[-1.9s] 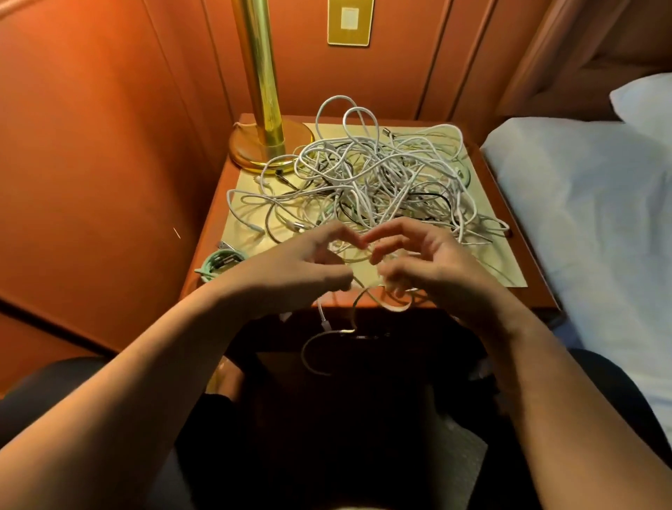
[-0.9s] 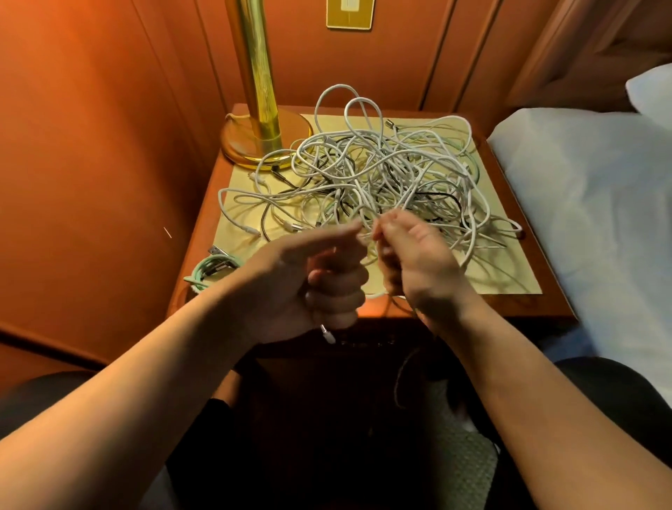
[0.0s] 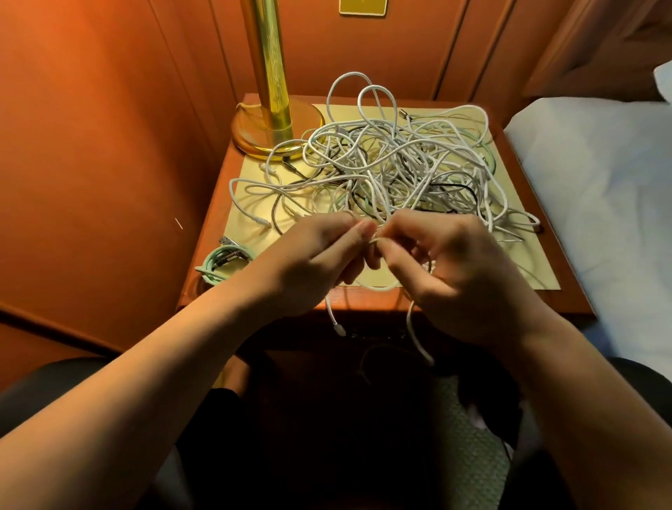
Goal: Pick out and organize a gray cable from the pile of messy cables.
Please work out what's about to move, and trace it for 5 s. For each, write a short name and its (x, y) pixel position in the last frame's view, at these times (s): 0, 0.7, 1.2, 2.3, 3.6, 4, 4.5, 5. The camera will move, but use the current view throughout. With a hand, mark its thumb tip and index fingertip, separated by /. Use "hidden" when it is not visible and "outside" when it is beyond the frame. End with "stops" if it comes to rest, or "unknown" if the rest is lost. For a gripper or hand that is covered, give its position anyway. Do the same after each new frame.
gray cable: (375, 241) (351, 233) (347, 248) (331, 215) (371, 240) (371, 244) (359, 240) (362, 244)
left hand: (368, 217)/(366, 265) (360, 206)/(390, 247) (345, 197)/(362, 237) (354, 223)/(362, 235) (366, 224)/(373, 255) (376, 236)/(323, 262) (370, 261)/(341, 288) (324, 164)/(382, 246)
right hand: (381, 242)/(383, 260) (355, 267)/(353, 293) (370, 257)/(382, 282) (357, 262)/(379, 302) (404, 227)/(395, 260) (369, 240)/(354, 258) (367, 247)/(366, 258) (374, 235)/(374, 237)

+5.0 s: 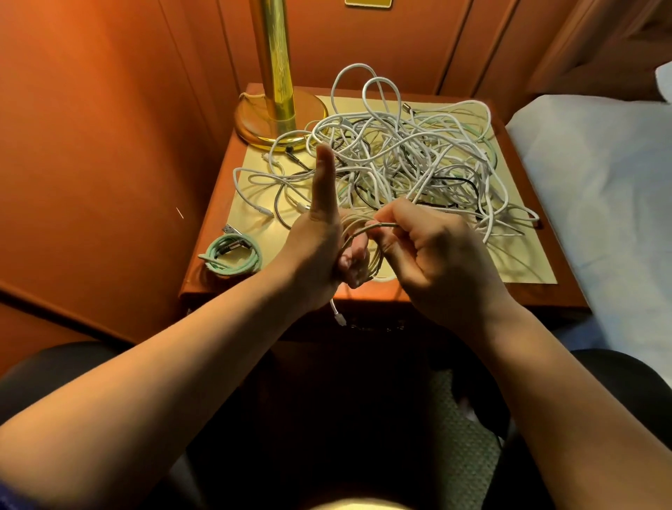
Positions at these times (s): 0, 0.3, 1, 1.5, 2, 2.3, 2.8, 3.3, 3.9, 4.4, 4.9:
gray cable: (365, 233) (367, 230) (333, 225) (347, 229) (351, 230) (355, 239) (336, 250) (321, 237) (353, 279) (382, 216) (403, 198)
left hand: (331, 152)/(384, 237) (365, 167)/(377, 208) (330, 164)/(321, 199) (345, 179)/(312, 210) (339, 172)/(318, 213) (347, 176)/(327, 214) (344, 179)/(321, 227) (324, 172)/(304, 221) (351, 200)/(353, 238) (386, 214)/(349, 224) (376, 225)/(370, 217)
right hand: (378, 224)/(377, 226) (385, 218)/(387, 233) (367, 273)/(376, 304) (382, 227)/(369, 231) (356, 244)/(348, 256) (357, 261)/(344, 269) (330, 333)/(346, 328) (326, 310)/(341, 284) (345, 236)/(331, 261) (414, 183)/(415, 212) (438, 181)/(443, 204)

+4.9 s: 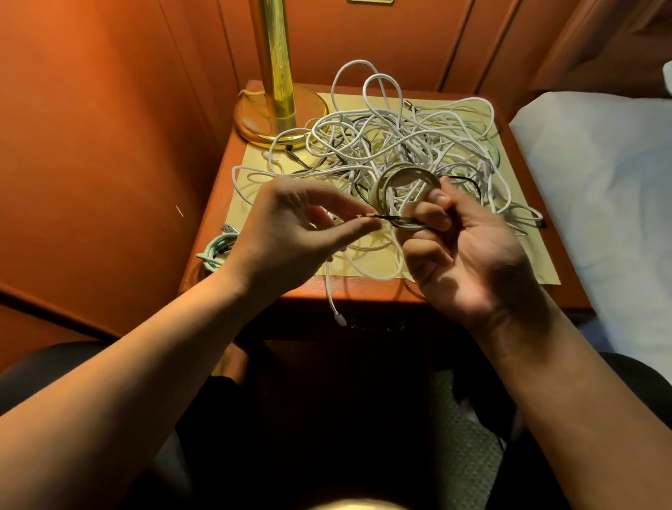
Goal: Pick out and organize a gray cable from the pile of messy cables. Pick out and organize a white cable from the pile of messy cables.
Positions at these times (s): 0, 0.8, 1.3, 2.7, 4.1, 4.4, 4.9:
gray cable: (403, 198) (380, 210) (347, 202) (220, 245) hidden hidden hidden
white cable: (329, 288) (329, 288) (329, 288) hidden (310, 182) (330, 192) (316, 167)
left hand: (375, 225)/(370, 216) (383, 232)/(374, 239) (336, 193)/(324, 180) (223, 242)/(214, 228) (296, 171)/(302, 196) (328, 210)/(324, 228) (285, 156)/(269, 180)
right hand: (440, 180)/(444, 204) (413, 192)/(413, 220) (375, 179)/(356, 202) (249, 230)/(254, 229) (322, 196)/(320, 202) (338, 186)/(331, 184) (332, 187)/(333, 198)

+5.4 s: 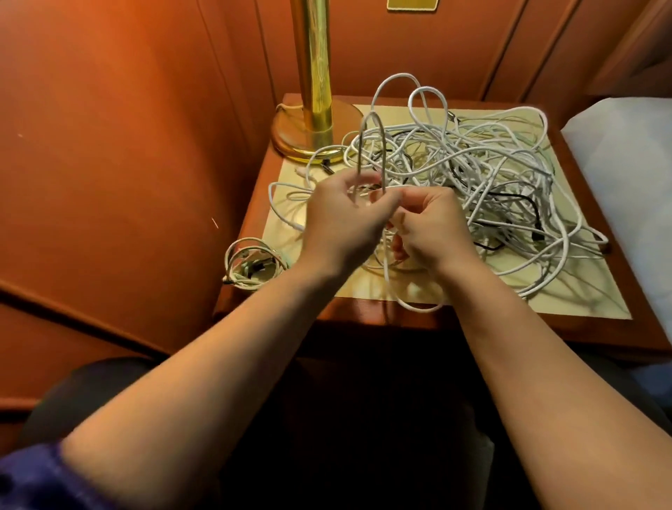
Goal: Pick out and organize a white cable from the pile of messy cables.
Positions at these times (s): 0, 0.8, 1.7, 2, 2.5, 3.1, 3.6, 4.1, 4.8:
white cable: (380, 158) (293, 121) (382, 173) (351, 139) (379, 169) (410, 205) (417, 214) (377, 173) (358, 121)
left hand: (400, 191)/(384, 183) (314, 120)/(321, 124) (390, 188)/(393, 189) (360, 162)/(366, 166) (394, 195)/(392, 195) (408, 214)/(408, 199) (412, 215)/(402, 210) (397, 201)/(384, 221) (381, 146)/(365, 166)
right hand: (380, 199)/(375, 199) (387, 194)/(391, 194) (384, 199)/(385, 206) (404, 193)/(415, 178) (406, 185)/(406, 178) (393, 208)/(397, 210) (390, 205)/(398, 211) (386, 202)/(396, 204) (399, 191)/(409, 179)

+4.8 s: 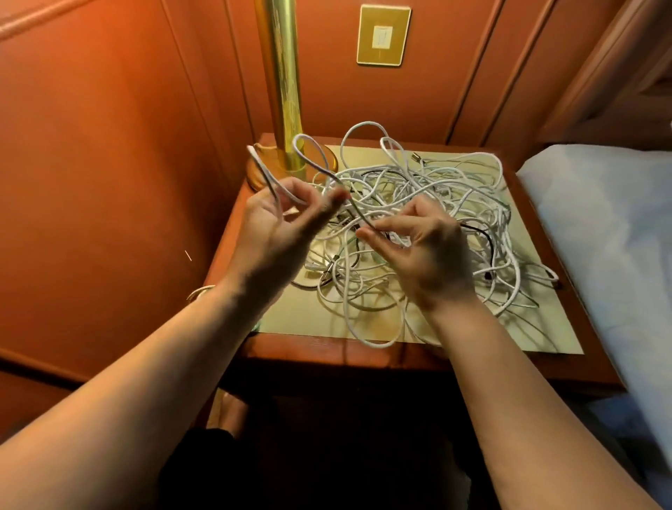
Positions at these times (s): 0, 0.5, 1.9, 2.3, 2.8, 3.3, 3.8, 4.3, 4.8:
white cable: (320, 170) (309, 171) (326, 167) (359, 184) (364, 182) (246, 95) (401, 232) (334, 236) (394, 390)
left hand: (340, 195)/(326, 213) (341, 200)/(343, 202) (341, 189)/(340, 188) (386, 239)/(379, 232) (387, 231)/(386, 232) (279, 124)/(282, 130) (384, 255)/(385, 248) (362, 264)/(343, 280) (393, 394)/(337, 418)
right hand: (362, 233)/(372, 221) (364, 236)/(372, 221) (387, 230)/(392, 232) (381, 238)/(380, 233) (395, 250)/(390, 230) (420, 271)/(422, 260) (392, 244)/(390, 257) (418, 398)/(391, 383) (473, 412)/(415, 373)

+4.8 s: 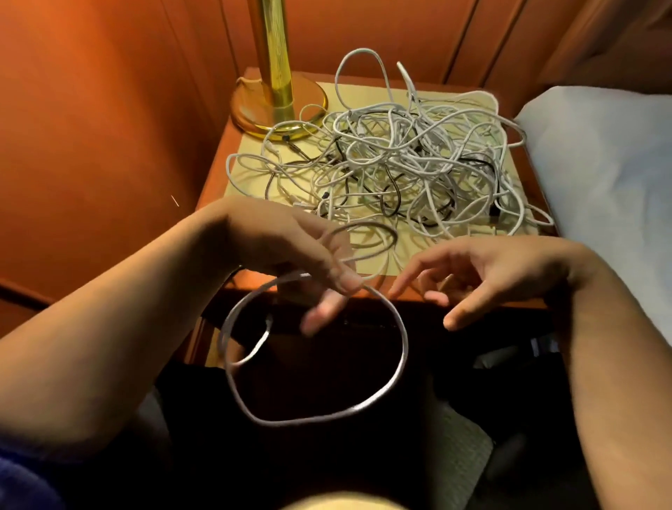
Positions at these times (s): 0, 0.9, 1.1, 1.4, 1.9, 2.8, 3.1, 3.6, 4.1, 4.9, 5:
white cable: (373, 294) (399, 241) (407, 236) (393, 311) (358, 225) (371, 220) (390, 216) (356, 202) (367, 213) (353, 191) (337, 183)
left hand: (370, 294)/(320, 323) (362, 178)/(352, 214) (371, 181)/(345, 218) (378, 158)/(373, 187) (367, 166)/(378, 199) (378, 229)/(411, 256) (401, 232)/(444, 231) (355, 147)/(419, 163) (360, 184)/(369, 217) (349, 141)/(389, 137) (341, 140)/(367, 138)
right hand: (448, 329)/(397, 297) (407, 194)/(397, 234) (419, 179)/(418, 210) (358, 241)/(381, 263) (374, 237)/(388, 267) (393, 196)/(397, 194) (418, 184)/(415, 185) (364, 216)/(369, 246) (373, 216)/(381, 242) (350, 224)/(357, 268) (352, 229)/(361, 282)

